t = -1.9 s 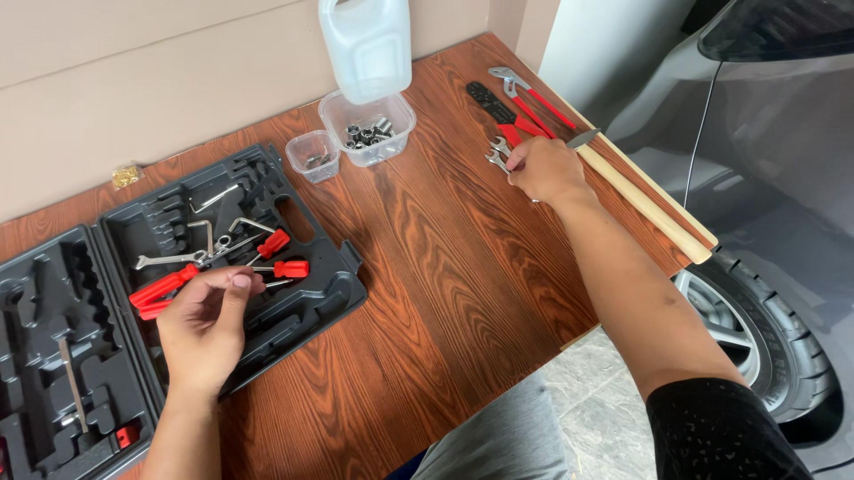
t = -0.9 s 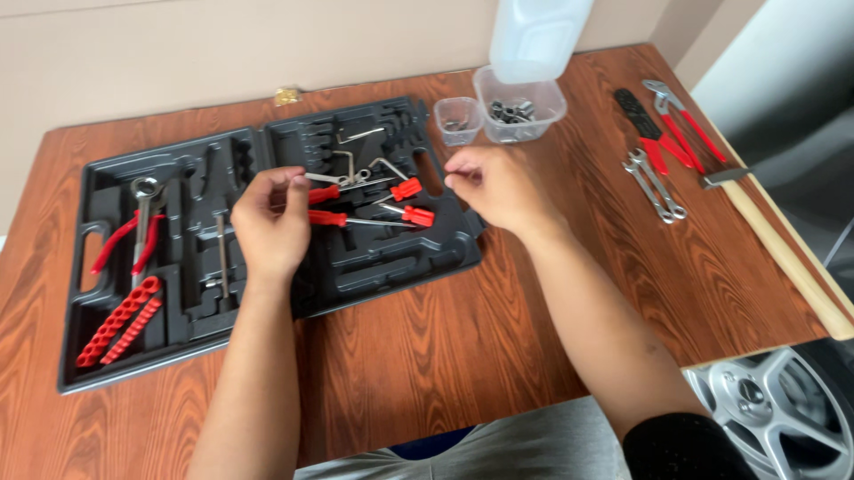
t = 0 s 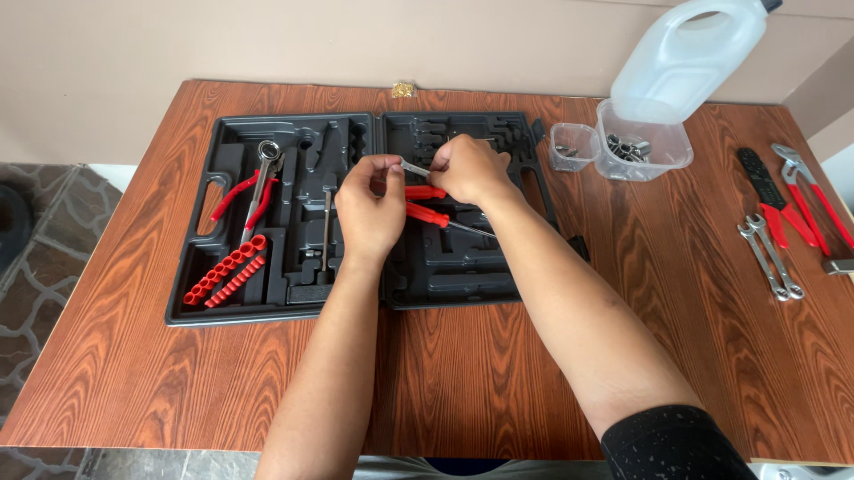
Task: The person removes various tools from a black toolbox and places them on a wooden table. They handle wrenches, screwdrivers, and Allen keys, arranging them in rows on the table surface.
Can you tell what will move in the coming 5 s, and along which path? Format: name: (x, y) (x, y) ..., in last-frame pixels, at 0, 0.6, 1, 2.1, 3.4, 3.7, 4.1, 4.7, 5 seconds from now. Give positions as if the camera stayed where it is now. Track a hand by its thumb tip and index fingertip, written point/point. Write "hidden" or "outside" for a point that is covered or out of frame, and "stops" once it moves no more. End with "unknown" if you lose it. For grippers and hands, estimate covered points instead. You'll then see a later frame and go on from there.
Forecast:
silver combination wrench: (419, 171) (472, 191) (474, 200) (479, 189) (502, 183) (581, 180) (685, 200) (782, 260) (766, 257)
left hand: (396, 166)/(396, 161) (438, 183)/(434, 168) (446, 193)/(446, 187) (440, 188)/(441, 173) (437, 175)/(443, 168) (449, 181)/(454, 175) (452, 182)/(458, 180) (510, 219)/(510, 211) (556, 251)/(558, 238)
right hand: (428, 180)/(432, 177) (494, 203)/(491, 196) (504, 202)/(497, 199) (510, 195)/(505, 186) (517, 198)/(517, 181) (574, 185)/(579, 173) (687, 205)/(678, 194) (786, 256)/(787, 250) (757, 266)/(762, 255)

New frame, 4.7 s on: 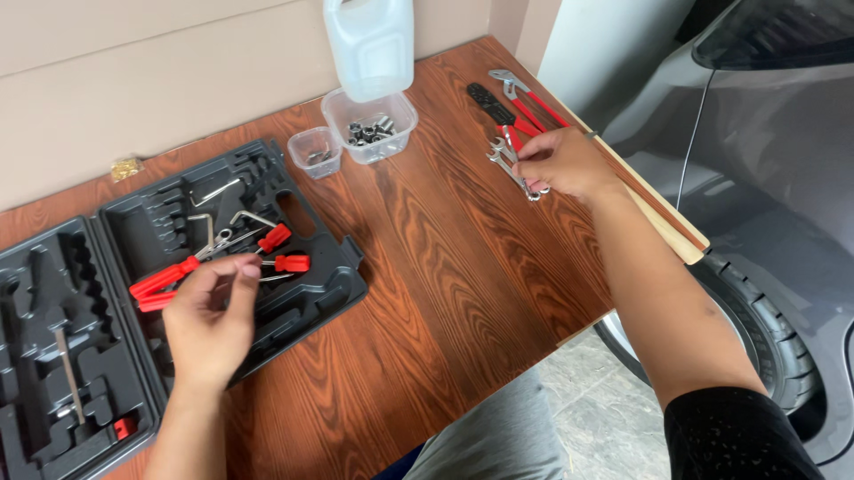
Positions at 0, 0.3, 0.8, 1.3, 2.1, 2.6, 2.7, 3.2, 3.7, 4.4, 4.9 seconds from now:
silver combination wrench: (512, 175) (508, 176) (505, 175) (502, 175) (483, 192) stops
silver combination wrench: (207, 251) (207, 251) (207, 251) (207, 251) (207, 251) (207, 251) (207, 251) (207, 251) (206, 259) (172, 239) (166, 226)
left hand: (251, 268)/(251, 258) (307, 275)/(303, 263) (305, 278)/(302, 267) (298, 278)/(296, 268) (110, 281)/(110, 274) (146, 283)/(140, 269) (160, 274)/(155, 262) (203, 257)/(207, 253) (200, 264)/(197, 261) (171, 236)/(171, 239) (153, 220)/(155, 218)
right hand: (516, 169)/(518, 162) (509, 185)/(511, 173) (506, 183)/(507, 172) (499, 177)/(503, 169) (282, 235)/(281, 219) (252, 256)/(246, 239) (253, 256)/(247, 239) (254, 253)/(246, 239) (254, 252)/(247, 240) (250, 259)/(245, 246) (227, 257)/(218, 238)

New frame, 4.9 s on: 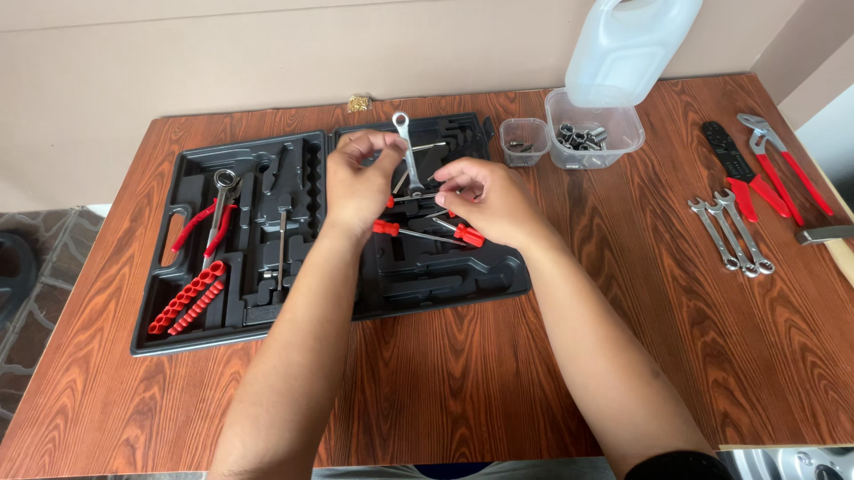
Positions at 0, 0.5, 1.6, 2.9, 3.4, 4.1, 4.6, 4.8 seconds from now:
silver combination wrench: (408, 155) (434, 174) (430, 183) (473, 171) (452, 215) (422, 206) (424, 204) (429, 199)
left hand: (402, 146)/(401, 145) (410, 165)/(413, 158) (388, 184)/(397, 177) (408, 189)/(410, 181) (411, 194)/(417, 196) (393, 192)/(400, 192) (389, 189)/(397, 191) (387, 183)/(401, 188)
right hand: (440, 199)/(437, 180) (436, 193)/(436, 190) (446, 189)/(448, 173) (472, 147)/(462, 151) (441, 203)/(439, 200) (434, 223)/(433, 206) (442, 219)/(436, 201) (449, 213)/(444, 197)

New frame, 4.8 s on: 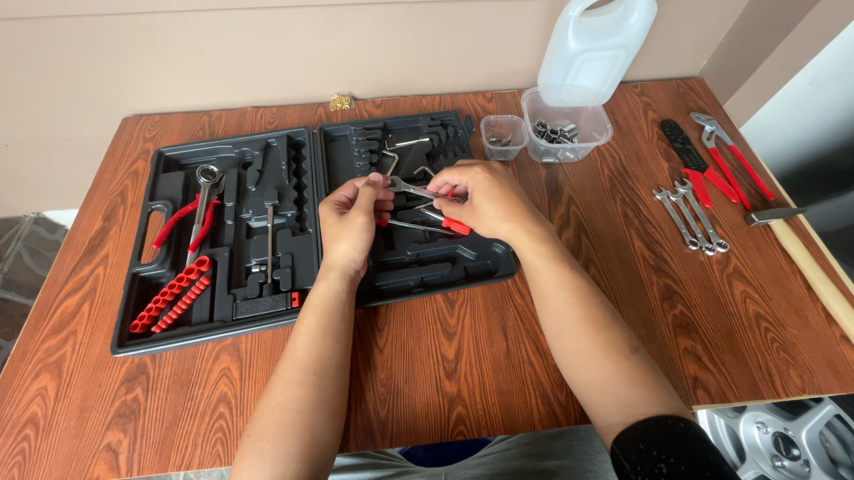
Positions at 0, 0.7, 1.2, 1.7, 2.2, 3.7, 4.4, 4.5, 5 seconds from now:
silver combination wrench: (418, 191) (519, 186) (614, 233) (679, 249) (666, 241) (629, 223) stops
small silver combination wrench: hidden hidden hidden (414, 207) (414, 207) (414, 207) (379, 196) (377, 194) (373, 197)
long red-handled screwdriver: (396, 189) (396, 189) (396, 189) (396, 189) (396, 189) (396, 189) (377, 179) stops
left hand: (376, 176)/(388, 182) (388, 177)/(402, 182) (450, 191)/(460, 196) (539, 201)/(543, 207) (560, 213)/(565, 219) (353, 163)/(354, 160) (348, 188)/(347, 168) (345, 187)/(342, 168) (346, 181)/(344, 165)
right hand: (435, 205)/(431, 189) (530, 207)/(528, 195) (627, 250)/(627, 236) (690, 269)/(693, 256) (670, 254)/(675, 241) (457, 197)/(457, 181) (417, 193)/(415, 187) (414, 193)/(411, 189) (400, 190)/(392, 188)

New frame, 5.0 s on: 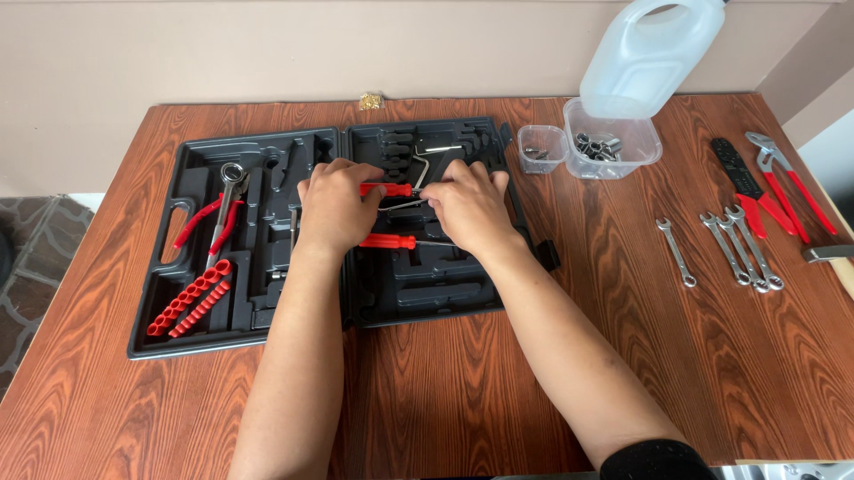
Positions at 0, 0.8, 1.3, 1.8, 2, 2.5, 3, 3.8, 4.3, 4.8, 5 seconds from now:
small silver combination wrench: (402, 205) (423, 199) (454, 176) (442, 188) (437, 189) (447, 182) (446, 178) (470, 197) (468, 198) (472, 192) (481, 198)
left hand: (379, 192)/(378, 175) (388, 190)/(385, 174) (421, 178)/(416, 169) (414, 171)/(412, 168) (415, 172)/(413, 170) (408, 159)/(411, 170) (417, 176)/(419, 172) (444, 190)/(447, 171) (440, 196)/(447, 170) (440, 183)/(447, 181) (451, 182)/(455, 182)
right hand: (433, 203)/(424, 200) (458, 190)/(451, 193) (488, 163)/(489, 165) (448, 202)/(449, 182) (445, 202)/(444, 186) (458, 195)/(458, 182) (463, 192)/(461, 181) (486, 205)/(470, 204) (483, 210)/(472, 206) (487, 206)/(476, 200) (491, 211)/(482, 203)

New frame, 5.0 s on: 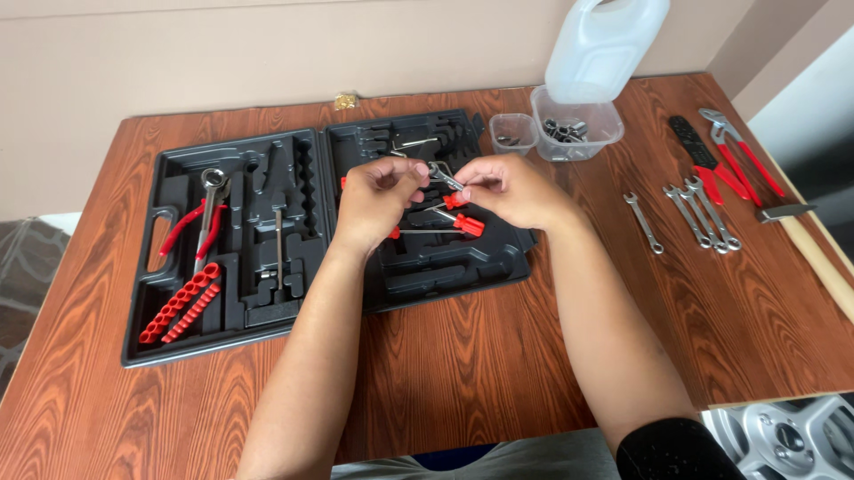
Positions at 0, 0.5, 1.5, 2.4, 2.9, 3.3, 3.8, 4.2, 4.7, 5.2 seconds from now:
silver combination wrench: (643, 223) (643, 223) (643, 223) (643, 223) (643, 223) (653, 221) (671, 223) (675, 219) stops
small silver combination wrench: (451, 181) (503, 206) (642, 221) (648, 216) (660, 221) (642, 232) (662, 231) (664, 228) (656, 222) (656, 222)
left hand: (422, 167)/(426, 168) (467, 198)/(473, 186) (488, 219)/(494, 210) (511, 231)/(515, 220) (643, 259)/(637, 222) (668, 242)/(647, 190) (698, 239)/(669, 191) (707, 237)/(673, 192) (663, 230)/(643, 185) (471, 197)/(456, 168)
right hand: (463, 194)/(453, 187) (514, 227)/(510, 214) (632, 241)/(641, 228) (634, 227)/(639, 216) (746, 203)/(748, 195) (759, 210)/(760, 203) (772, 210)/(771, 205) (764, 213)/(765, 206) (760, 209)/(761, 202) (700, 185)/(702, 174)

